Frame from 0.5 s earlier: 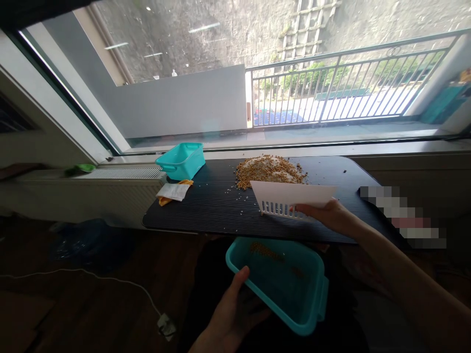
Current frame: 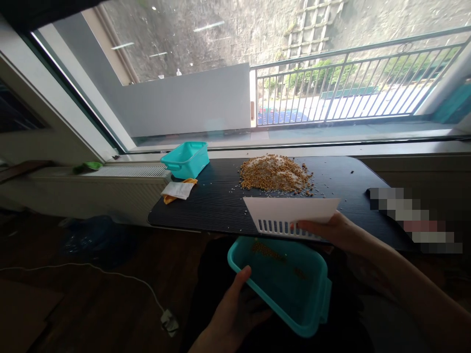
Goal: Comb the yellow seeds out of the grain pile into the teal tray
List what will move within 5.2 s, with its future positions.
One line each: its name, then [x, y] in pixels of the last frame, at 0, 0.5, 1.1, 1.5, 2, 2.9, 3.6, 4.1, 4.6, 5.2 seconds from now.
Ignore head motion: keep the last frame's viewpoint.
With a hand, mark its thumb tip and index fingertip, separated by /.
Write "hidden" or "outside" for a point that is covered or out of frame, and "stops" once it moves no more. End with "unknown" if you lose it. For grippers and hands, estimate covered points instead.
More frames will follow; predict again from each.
teal plastic tray: [280, 282] [273, 286] [279, 279] [268, 279] [268, 279] [268, 278] [262, 279] [284, 273] [267, 275] [294, 284]
white slotted plastic comb: [290, 215] [310, 269] [319, 189] [284, 176] [281, 175] [270, 182] [265, 200] [319, 222] [332, 154] [349, 180]
left hand: [248, 263]/[260, 270] [247, 266]/[260, 272] [247, 265]/[260, 272] [240, 268]/[249, 269] [237, 262]/[250, 268] [236, 263]/[251, 269] [229, 262]/[245, 270] [255, 266]/[263, 265] [241, 263]/[251, 269] [264, 267]/[273, 275]
right hand: [299, 224]/[292, 213] [344, 268]/[313, 253] [326, 197]/[317, 194] [290, 181]/[289, 178] [286, 182]/[285, 178] [275, 191]/[274, 186] [275, 209]/[270, 202] [325, 227]/[320, 219] [329, 166]/[329, 161] [353, 189]/[351, 185]

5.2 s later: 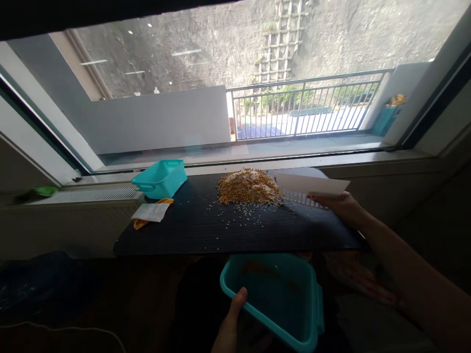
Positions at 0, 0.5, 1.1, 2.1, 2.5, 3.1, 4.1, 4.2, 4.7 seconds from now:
teal plastic tray: [273, 297] [286, 298] [285, 300] [248, 294] [235, 289] [231, 294] [209, 289] [209, 293] [248, 296]
white slotted plastic comb: [310, 189] [308, 190] [311, 201] [251, 188] [230, 180] [232, 183] [211, 207] [210, 219] [259, 188]
left hand: [243, 284]/[254, 291] [252, 283]/[262, 289] [253, 282]/[266, 289] [216, 286]/[232, 291] [202, 284]/[213, 284] [199, 289]/[213, 291] [180, 293]/[197, 290] [181, 293]/[198, 291] [213, 286]/[230, 288]
right hand: [313, 197]/[312, 193] [312, 200]/[311, 196] [315, 212]/[313, 207] [255, 197]/[255, 190] [232, 188]/[235, 184] [235, 190]/[237, 184] [219, 218]/[217, 209] [223, 218]/[220, 208] [261, 196]/[262, 191]

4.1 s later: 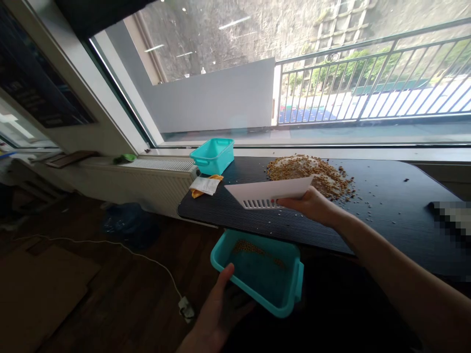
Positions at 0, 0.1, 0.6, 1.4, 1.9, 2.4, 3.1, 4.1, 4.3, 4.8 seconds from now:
teal plastic tray: [257, 270] [257, 274] [300, 290] [300, 290] [288, 286] [272, 273] [282, 282] [285, 282] stops
white slotted plastic comb: [269, 192] [266, 204] [323, 180] [323, 185] [323, 187] [313, 199] [333, 215] [285, 169] [284, 169] [283, 173]
left hand: [232, 265]/[243, 267] [233, 265]/[244, 267] [264, 269]/[276, 275] [267, 269]/[279, 275] [257, 269]/[270, 274] [245, 261]/[257, 265] [250, 266]/[260, 270] [256, 260]/[260, 260] [256, 261]/[263, 263] [257, 266]/[267, 270]
right hand: [279, 205]/[274, 195] [284, 206]/[277, 195] [327, 189]/[325, 184] [331, 195]/[326, 189] [327, 198]/[323, 192] [317, 211]/[312, 203] [331, 226]/[326, 215] [291, 175]/[291, 171] [289, 176]/[290, 171] [290, 180]/[290, 174]

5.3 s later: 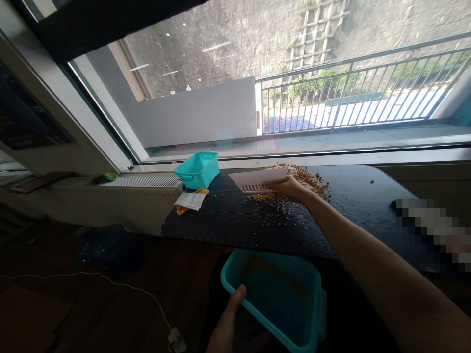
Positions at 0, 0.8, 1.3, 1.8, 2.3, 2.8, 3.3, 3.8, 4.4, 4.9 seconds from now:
teal plastic tray: [274, 296] [266, 292] [258, 285] [248, 278] [254, 283] [259, 287] [262, 288] [263, 287] [271, 288] [270, 288]
white slotted plastic comb: [258, 180] [244, 187] [251, 188] [246, 199] [267, 185] [277, 185] [275, 187] [284, 200] [279, 214] [282, 224]
left hand: [243, 282]/[255, 286] [234, 279]/[249, 282] [229, 274]/[242, 277] [222, 270]/[235, 274] [225, 275]/[239, 279] [232, 276]/[245, 280] [234, 277]/[248, 281] [234, 278]/[248, 282] [241, 280]/[254, 283] [242, 280]/[253, 282]
right hand: [266, 187]/[265, 181] [253, 195]/[251, 187] [259, 196]/[255, 188] [254, 208]/[249, 199] [272, 197]/[271, 189] [283, 192]/[283, 187] [280, 194]/[281, 188] [288, 210]/[287, 202] [284, 225]/[281, 215] [281, 234]/[280, 225]

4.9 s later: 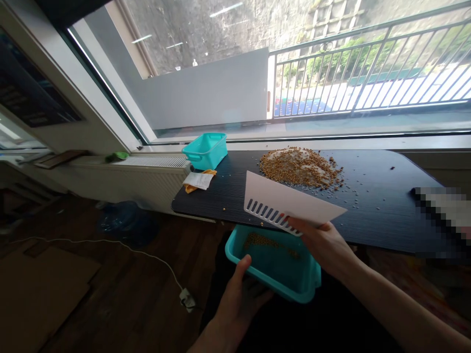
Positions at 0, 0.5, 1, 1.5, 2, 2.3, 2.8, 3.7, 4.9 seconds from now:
teal plastic tray: [273, 263] [254, 257] [240, 251] [228, 249] [234, 255] [253, 261] [257, 264] [321, 285] [346, 288]
white slotted plastic comb: [290, 205] [286, 193] [304, 214] [232, 202] [285, 189] [282, 198] [278, 219] [369, 179] [429, 229]
left hand: [247, 254]/[257, 257] [229, 250]/[241, 254] [213, 243]/[228, 250] [204, 244]/[220, 250] [208, 251]/[223, 255] [224, 253]/[238, 258] [230, 254]/[242, 260] [284, 260]/[295, 273] [310, 269]/[316, 274]
right hand: [289, 214]/[288, 206] [289, 201]/[289, 195] [302, 224]/[301, 216] [239, 207]/[237, 203] [285, 196]/[287, 190] [285, 206]/[285, 199] [288, 219]/[286, 213] [375, 187]/[375, 182] [429, 243]/[428, 235]

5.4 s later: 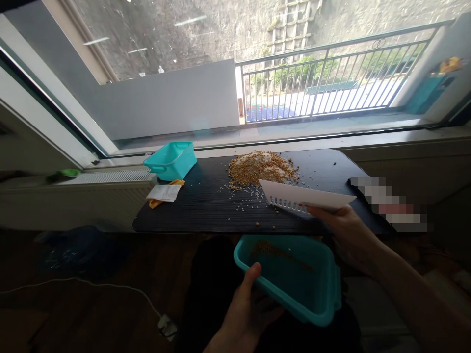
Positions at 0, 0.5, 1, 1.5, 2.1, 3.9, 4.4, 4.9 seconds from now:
teal plastic tray: [288, 277] [272, 276] [264, 273] [263, 275] [269, 278] [311, 275] [310, 275] [307, 277]
white slotted plastic comb: [303, 198] [314, 219] [289, 216] [308, 216] [317, 170] [364, 221] [357, 218] [349, 216]
left hand: [255, 262]/[267, 267] [241, 260]/[254, 268] [232, 260]/[245, 266] [232, 260]/[245, 266] [236, 261]/[251, 270] [279, 263]/[285, 265] stops
right hand: [308, 206]/[304, 199] [316, 226]/[312, 219] [289, 222]/[285, 215] [310, 223]/[306, 218] [320, 179]/[320, 174] [359, 234]/[360, 223] unknown

